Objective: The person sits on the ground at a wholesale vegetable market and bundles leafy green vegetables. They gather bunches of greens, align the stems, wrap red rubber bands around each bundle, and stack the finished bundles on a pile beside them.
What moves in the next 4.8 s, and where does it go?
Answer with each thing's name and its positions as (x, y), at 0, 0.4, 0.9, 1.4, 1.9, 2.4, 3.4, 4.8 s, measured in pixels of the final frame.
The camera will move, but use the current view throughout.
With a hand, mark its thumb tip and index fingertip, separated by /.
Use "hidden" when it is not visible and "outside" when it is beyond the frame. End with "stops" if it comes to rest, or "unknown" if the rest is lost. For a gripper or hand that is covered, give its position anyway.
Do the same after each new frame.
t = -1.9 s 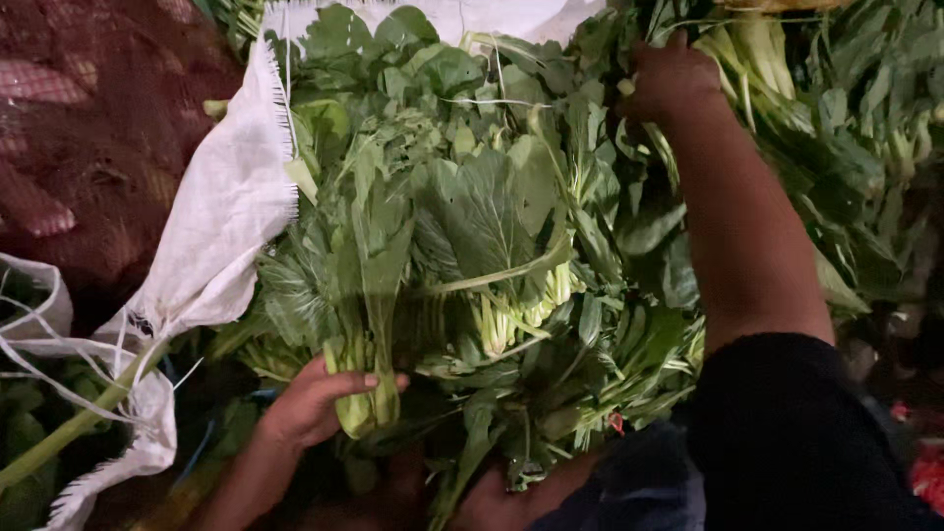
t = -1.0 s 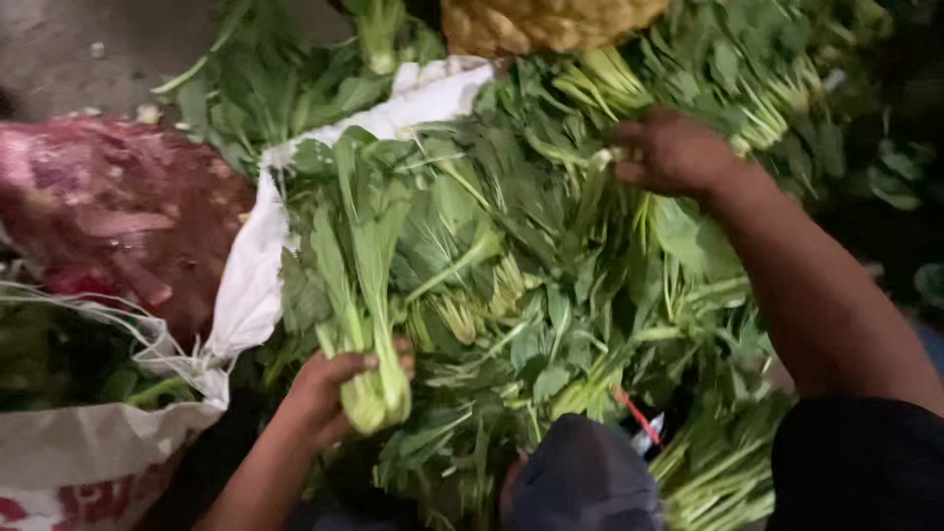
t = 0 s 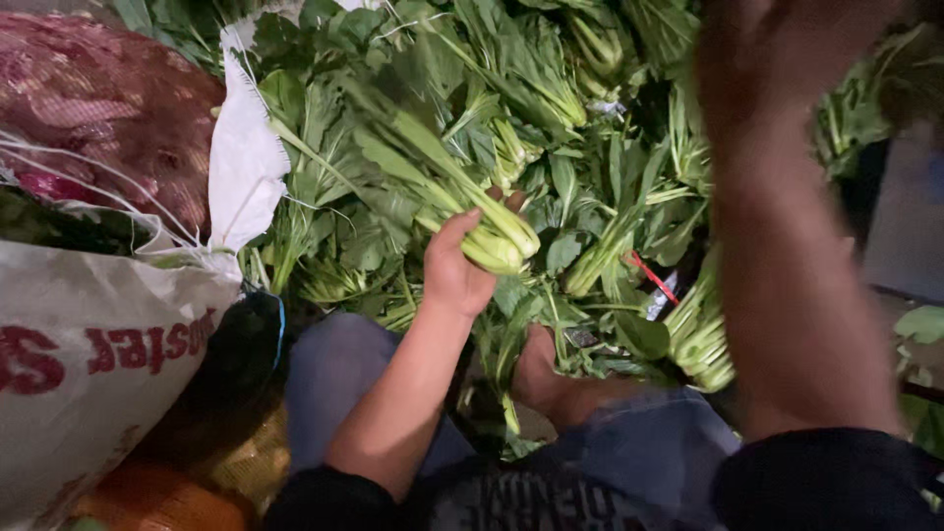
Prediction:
bunch of leafy greens: (428, 177) (442, 202) (455, 212) (449, 199) (460, 212) (463, 208) (472, 215) (628, 282)
left hand: (474, 215)/(496, 194) (474, 248)/(486, 236) (466, 274)/(486, 249) (477, 250)/(489, 239) (469, 261)/(487, 250) (478, 255)/(500, 247) (473, 263)/(498, 254) (532, 400)/(536, 355)
right hand: (722, 36)/outside (519, 265)/(543, 225) (541, 263)/(535, 220) (524, 239)/(522, 225) (534, 261)/(530, 248) (522, 276)/(524, 264) (524, 283)/(530, 270) (588, 452)/(599, 355)

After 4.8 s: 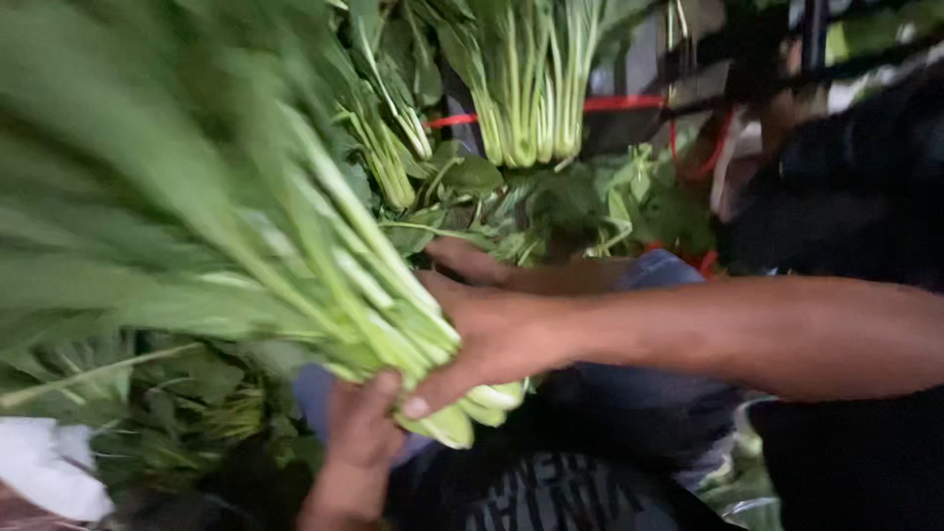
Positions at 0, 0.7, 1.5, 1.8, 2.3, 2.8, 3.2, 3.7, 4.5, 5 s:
bunch of leafy greens: (280, 236) (625, 30) (597, 89) (595, 92) (599, 101) (586, 99) (505, 74) stops
left hand: (386, 369)/(381, 311) (620, 78)/(540, 39) (592, 100)/(573, 94) (582, 109)/(565, 102) (584, 123)/(554, 86) (566, 135)/(541, 106) (481, 201)/(463, 172) (200, 359)/(177, 344) (249, 305)/(238, 300) (193, 262)/(181, 230)
right hand: (391, 421)/(384, 283) (648, 118)/(663, 46) (578, 126)/(616, 74) (578, 110)/(623, 59) (609, 128)/(620, 105) (600, 145)/(611, 119) (626, 134)/(625, 118) (450, 66)/(436, 13) (220, 235)/(177, 225) (300, 250)/(277, 225)

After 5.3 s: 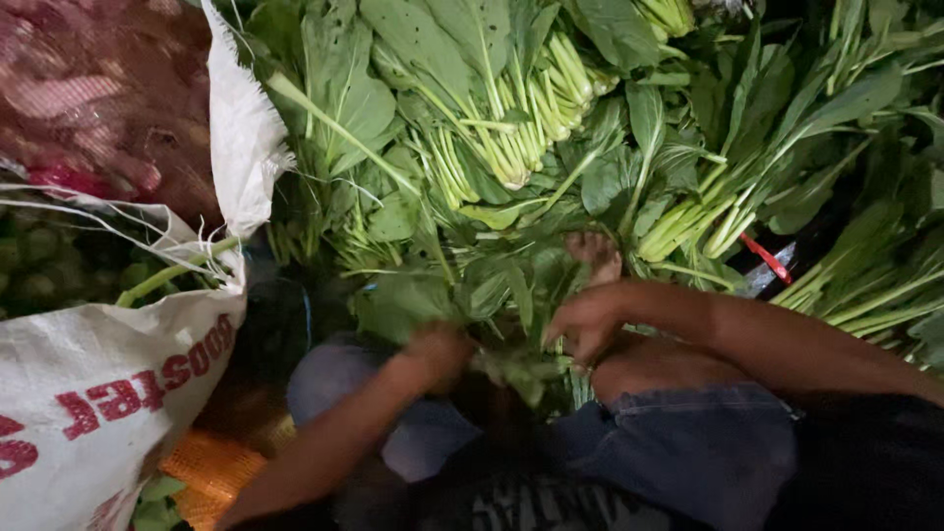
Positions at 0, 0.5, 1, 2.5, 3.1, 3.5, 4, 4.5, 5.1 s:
bunch of leafy greens: hidden hidden hidden hidden (605, 170) (577, 177) (581, 171) (537, 182) (256, 339)
leafy green stalks: hidden hidden hidden hidden hidden (713, 187) (813, 181) (780, 178) (780, 178)
left hand: (464, 343)/(470, 325) (522, 162)/(517, 108) (491, 179)/(462, 125) (572, 198)/(564, 170) (603, 235)/(603, 225) (559, 249)/(570, 235) (567, 245)/(575, 223) (626, 288)/(621, 253) (446, 313)/(436, 259)
right hand: (552, 312)/(545, 291) (524, 86)/(565, 50) (507, 110)/(565, 49) (598, 240)/(606, 225) (638, 271)/(647, 245) (722, 269)/(717, 242) (740, 231)/(781, 212) (663, 263)/(653, 257) (597, 234)/(607, 215)

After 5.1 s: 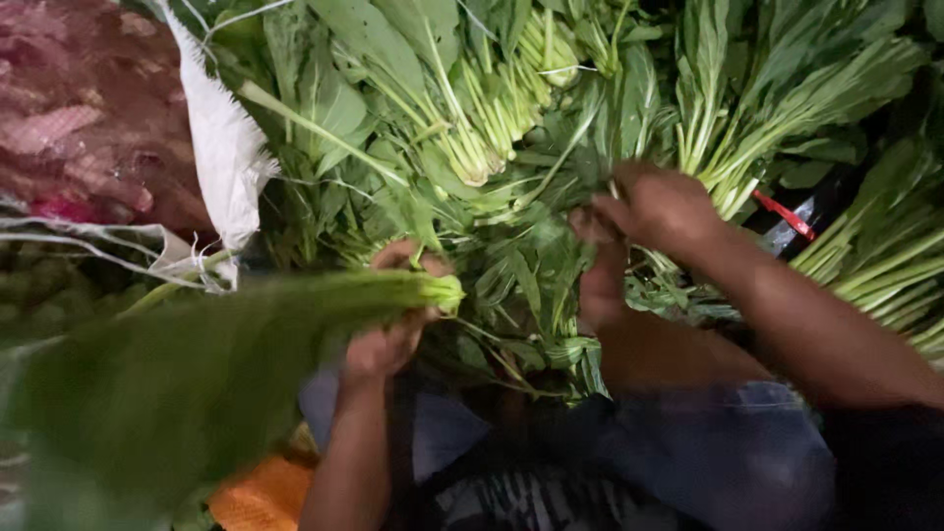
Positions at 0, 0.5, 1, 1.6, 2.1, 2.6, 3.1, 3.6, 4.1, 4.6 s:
bunch of leafy greens: (251, 347) (360, 169) (343, 136) (262, 171) (314, 167) (324, 183) (323, 182) (317, 181) (330, 175) (384, 143)
small leafy green plant: hidden hidden hidden hidden hidden (585, 33) (543, 12) (691, 65) stops
long leafy green plant: hidden hidden hidden hidden hidden hidden hidden hidden outside (411, 133)
left hand: (441, 303)/(426, 249) (447, 232)/(431, 214) (397, 171)/(410, 149) (374, 208)/(371, 168) (390, 193)/(395, 169) (374, 216)/(394, 181) (368, 219)/(387, 189) (367, 215)/(385, 180) (377, 201)/(397, 169) (445, 171)/(462, 146)
right hand: (597, 206)/(607, 184) (506, 141)/(532, 130) (814, 43)/(831, 8) (543, 76)/(553, 49) outside (514, 53)/(545, 33) (568, 50)/(583, 40) (582, 229)/(577, 209) outside (520, 197)/(501, 134)

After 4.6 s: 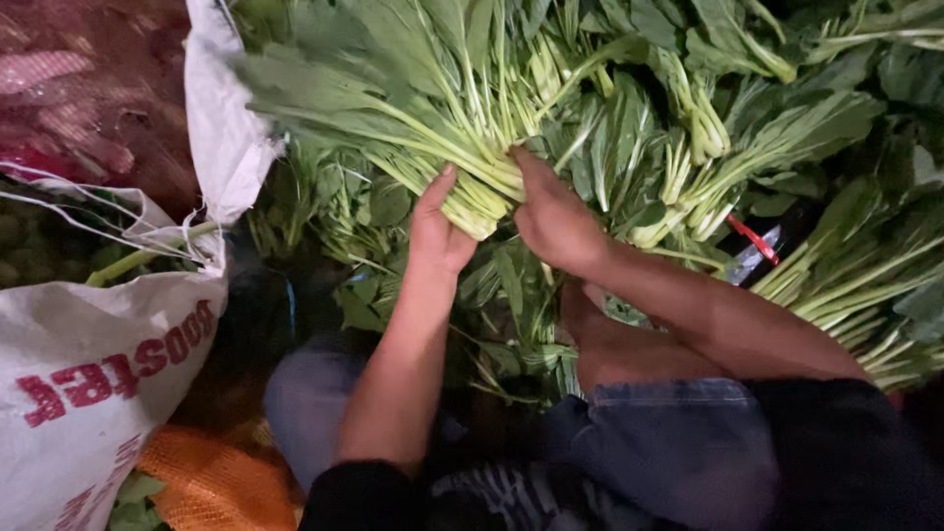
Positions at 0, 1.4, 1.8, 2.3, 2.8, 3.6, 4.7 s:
bunch of leafy greens: (391, 133) (340, 134) (356, 119) (340, 130) (328, 149) (353, 145) (384, 139)
small leafy green plant: (693, 103) (690, 107) (673, 110) (735, 112) (807, 114) stops
small leafy green plant: hidden hidden hidden (693, 131) (687, 127) (703, 135) (439, 146)
left hand: (448, 168)/(466, 147) (419, 189)/(411, 150) (420, 197)/(438, 166) (379, 222)/(410, 183) (367, 230)/(379, 184) (401, 227)/(414, 180) (462, 198)/(468, 178)
right hand: (521, 201)/(510, 137) (674, 180)/(688, 172) (695, 171)/(726, 158) (564, 246)/(574, 225) (671, 202)/(688, 201) (780, 209)/(751, 212) (512, 237)/(513, 198)

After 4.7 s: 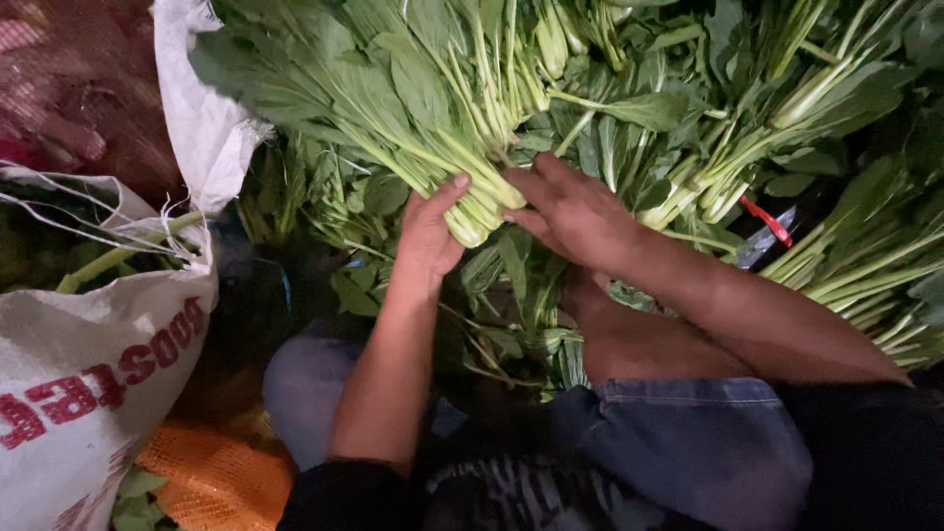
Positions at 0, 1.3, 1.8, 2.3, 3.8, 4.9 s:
bunch of leafy greens: (376, 118) (382, 134) (239, 143) (299, 152) (331, 140) (250, 139)
small leafy green plant: (435, 125) (420, 113) hidden hidden hidden hidden
leafy green stalks: (479, 74) (479, 74) (479, 74) (484, 46) hidden hidden
handful of leafy greens: hidden hidden hidden hidden (516, 48) (564, 1)
left hand: (461, 180)/(466, 157) (451, 188)/(456, 159) (336, 207)/(353, 183) (360, 208)/(385, 178) (405, 187)/(435, 170) (323, 237)/(357, 192)
right hand: (513, 221)/(515, 180) (526, 189)/(522, 154) (665, 163)/(686, 144) (562, 101)/(571, 78) (623, 157)/(586, 141) (532, 52)/(564, 24)

